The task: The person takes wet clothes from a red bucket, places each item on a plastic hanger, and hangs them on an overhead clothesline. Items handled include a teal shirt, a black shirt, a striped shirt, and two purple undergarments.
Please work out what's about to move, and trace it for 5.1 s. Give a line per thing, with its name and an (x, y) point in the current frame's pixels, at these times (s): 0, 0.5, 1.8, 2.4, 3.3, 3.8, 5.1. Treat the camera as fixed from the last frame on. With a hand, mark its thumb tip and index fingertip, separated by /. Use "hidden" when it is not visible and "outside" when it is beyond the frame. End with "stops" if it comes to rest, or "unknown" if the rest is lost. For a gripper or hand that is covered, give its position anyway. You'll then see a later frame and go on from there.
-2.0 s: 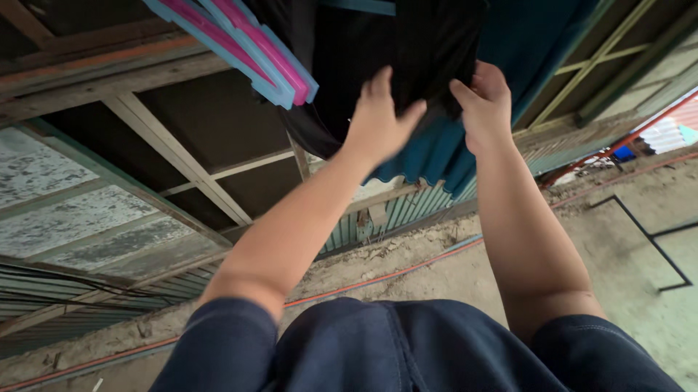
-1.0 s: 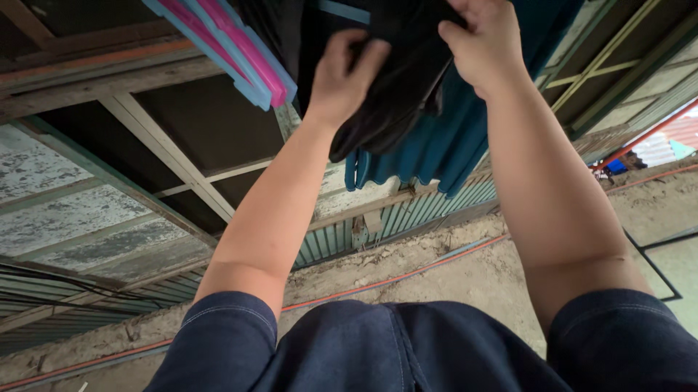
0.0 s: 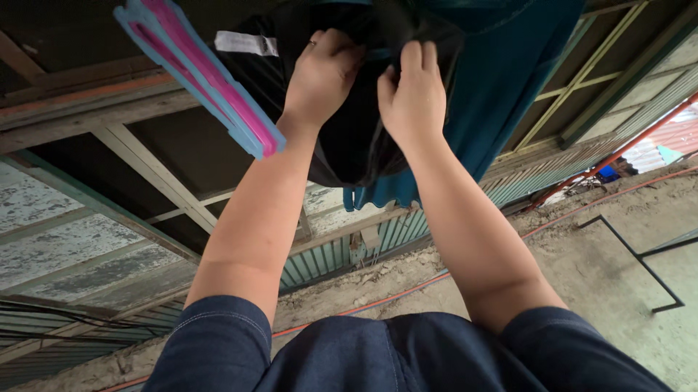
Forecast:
black shirt: (358, 103) (372, 109) (345, 202) stops
left hand: (357, 59)/(361, 48) (348, 71)/(354, 60) (350, 209)/(350, 204) (463, 361)/(474, 359) outside outside outside
right hand: (388, 68)/(405, 52) (351, 106)/(372, 87) (437, 190)/(435, 182) outside outside outside outside

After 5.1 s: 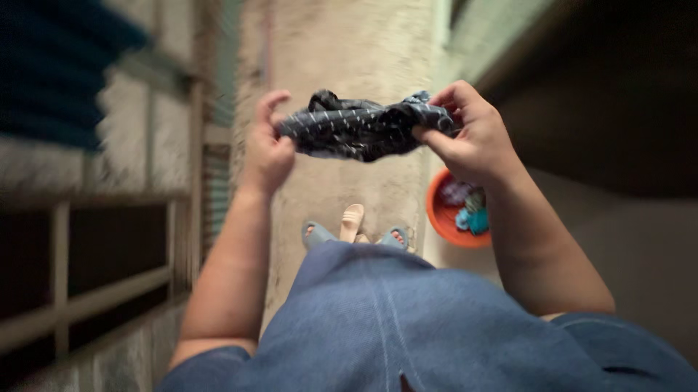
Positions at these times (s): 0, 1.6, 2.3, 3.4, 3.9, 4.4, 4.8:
striped tank top: (360, 128) (52, 109) (73, 206) (132, 208) (92, 275) (50, 282) (1, 253)
left hand: (292, 140)/(291, 101) (96, 189)/(90, 188) outside outside outside outside outside
right hand: (418, 131)/(426, 110) outside (104, 193)/(102, 171) (85, 161)/(59, 152) (84, 213)/(92, 216) outside outside

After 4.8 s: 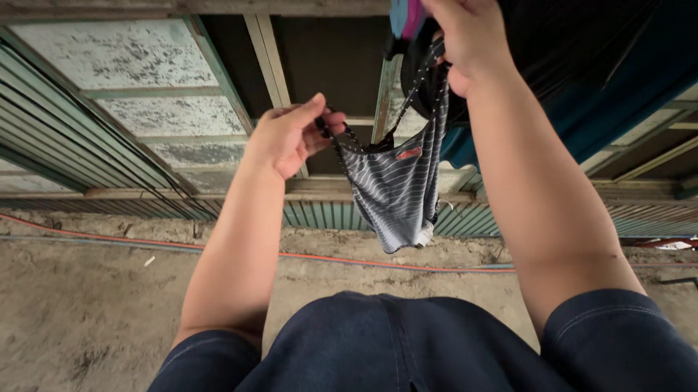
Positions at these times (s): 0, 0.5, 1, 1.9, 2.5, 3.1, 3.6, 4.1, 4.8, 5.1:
striped tank top: (395, 191) (367, 178) (380, 166) (430, 235) (407, 214) (428, 237) (424, 227) (427, 215) (412, 235) (408, 225)
light blue plastic hanger: hidden outside (443, 4) (559, 132) (437, 173) (442, 167) (436, 153) (441, 142) (438, 140) (463, 137)
left hand: (316, 96)/(326, 105) (320, 95)/(326, 104) (331, 102)/(341, 101) (372, 146)/(370, 149) (353, 122)/(358, 125) (366, 157)/(369, 135) (374, 139)/(368, 136) (379, 134)/(371, 130) (373, 135)/(365, 133) (400, 125)/(389, 122)
right hand: outside/(430, 10) (435, 1)/outside (452, 2)/outside (559, 185)/(571, 167) (508, 219)/(506, 207) (512, 203)/(509, 193) (559, 193)/(554, 175) (526, 175)/(542, 147) (522, 173)/(559, 159) (508, 158)/(516, 150)

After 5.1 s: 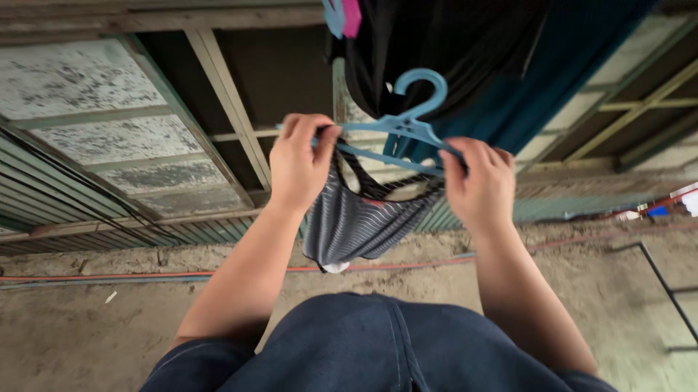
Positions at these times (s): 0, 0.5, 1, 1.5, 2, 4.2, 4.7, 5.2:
striped tank top: (358, 223) (399, 203) (374, 199) (356, 169) (320, 104) (329, 98) (324, 106) (324, 96)
light blue plastic hanger: (398, 133) (412, 104) (406, 94) (372, 20) outside outside outside outside
bunch of blue and pink hangers: (342, 16) outside outside outside outside outside stops
left hand: (338, 127)/(327, 125) outside outside outside outside outside outside outside
right hand: (443, 149)/(448, 141) (464, 120)/(469, 110) (450, 113)/(455, 105) (422, 43)/(429, 35) outside outside outside outside

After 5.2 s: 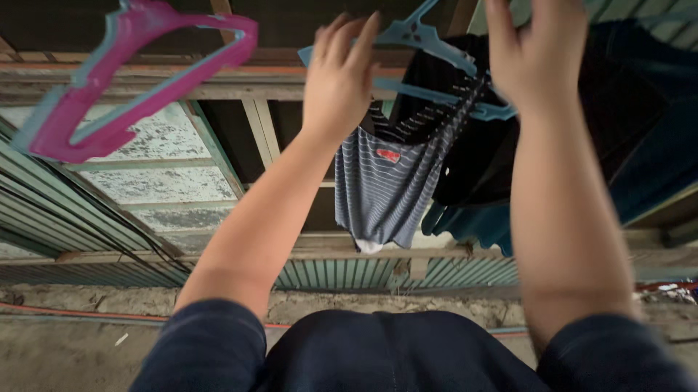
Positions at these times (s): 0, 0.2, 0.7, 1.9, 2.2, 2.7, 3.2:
left hand: (371, 61)/(373, 20) (339, 138)/(321, 120) (349, 197)/(335, 176) outside outside outside outside
right hand: (501, 15)/(505, 4) (497, 132)/(550, 124) (443, 217)/(460, 198) outside outside outside outside

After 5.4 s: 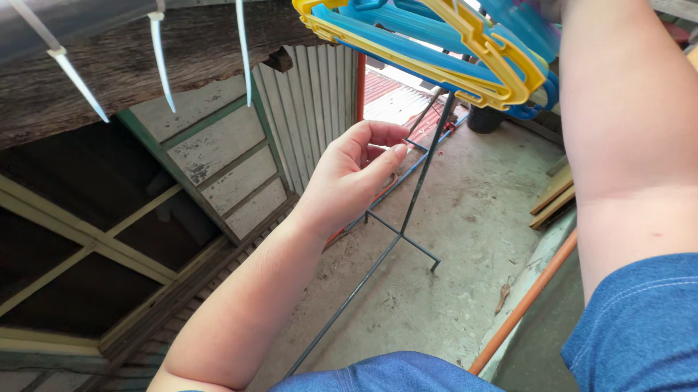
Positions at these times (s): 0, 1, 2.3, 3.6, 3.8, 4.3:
bunch of mostly pink hangers: hidden (571, 49) outside hidden hidden hidden
left hand: (403, 154)/(406, 141) (405, 157)/(410, 145) outside unknown

